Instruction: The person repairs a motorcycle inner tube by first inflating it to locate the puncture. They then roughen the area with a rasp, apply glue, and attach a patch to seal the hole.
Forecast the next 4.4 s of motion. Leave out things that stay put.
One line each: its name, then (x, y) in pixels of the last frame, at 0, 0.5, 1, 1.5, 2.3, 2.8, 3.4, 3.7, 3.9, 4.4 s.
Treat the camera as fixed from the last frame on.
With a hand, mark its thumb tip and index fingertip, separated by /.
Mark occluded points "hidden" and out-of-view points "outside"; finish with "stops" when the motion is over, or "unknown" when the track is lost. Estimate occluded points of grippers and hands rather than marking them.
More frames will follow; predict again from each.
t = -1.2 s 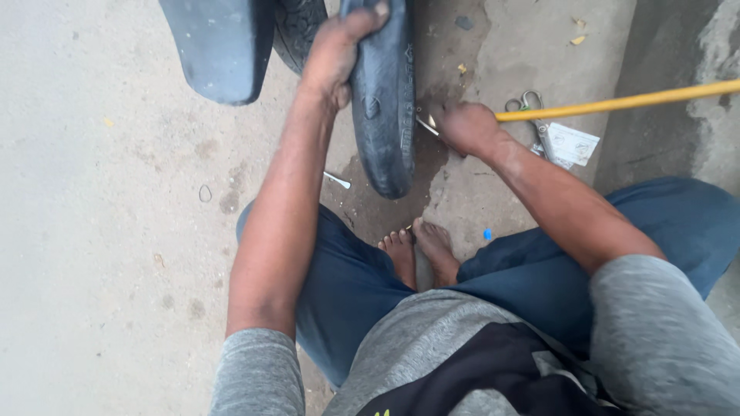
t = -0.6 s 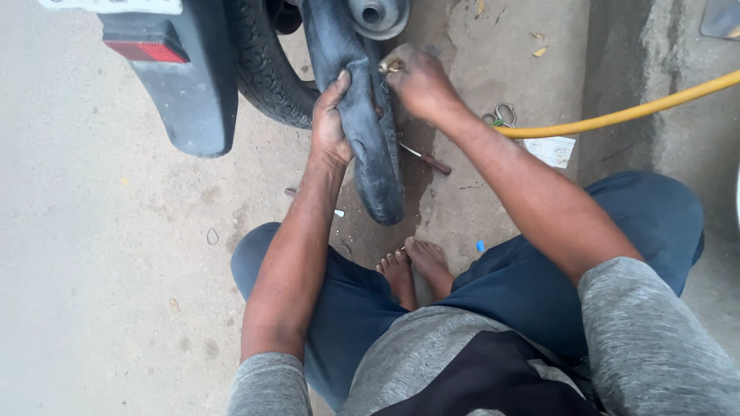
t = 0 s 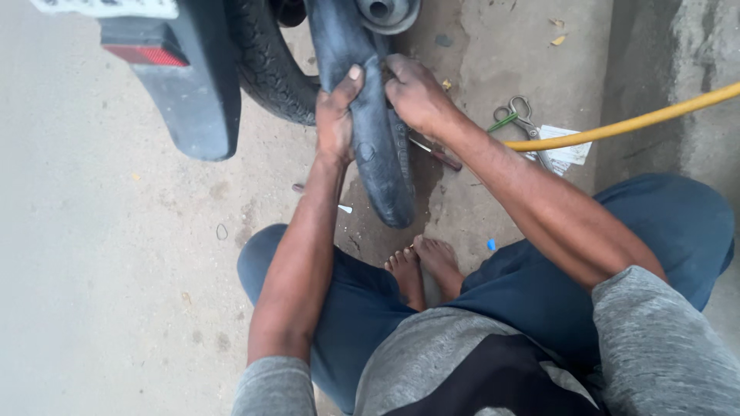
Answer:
black rubber inner tube: (365, 110) (366, 121) (337, 107) (346, 65) (394, 56) (343, 57) (300, 105) (336, 100) (367, 90) (336, 103)
yellow air hose with brass nozzle: (601, 133) (569, 121) (582, 118) (614, 124) (612, 100) (612, 100) (612, 100) (612, 100) (624, 105) (614, 119)
left hand: (356, 69)/(367, 64) (344, 68)/(365, 60) (301, 21)/(330, 21) outside outside outside (287, 117)/(277, 80) (351, 162)/(328, 125) (405, 195)/(369, 151) (367, 186)/(345, 158)
right hand: (389, 77)/(381, 67) (386, 68)/(380, 60) (403, 68)/(404, 53) (449, 181)/(438, 173) (444, 91)/(438, 97) (397, 86)/(402, 75) (392, 89)/(390, 95) (427, 137)/(432, 127) (466, 176)/(469, 160) (448, 166)/(453, 158)

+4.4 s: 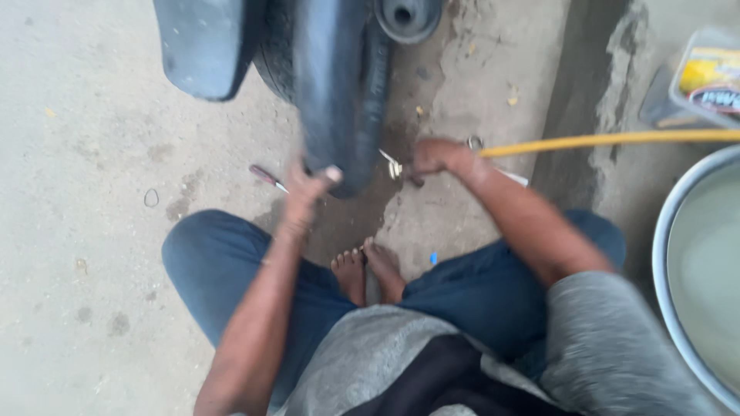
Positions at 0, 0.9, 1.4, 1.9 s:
black rubber inner tube: (332, 92) (317, 109) (318, 109) (309, 105)
yellow air hose with brass nozzle: (584, 141) (600, 148) (625, 138) (637, 133)
left hand: (344, 176)/(323, 148) (330, 176)/(338, 145) (331, 177)/(331, 148) (325, 182)/(321, 147)
right hand: (412, 181)/(415, 176) (374, 139)/(365, 125) (367, 153)/(364, 136) (369, 155)/(365, 133)

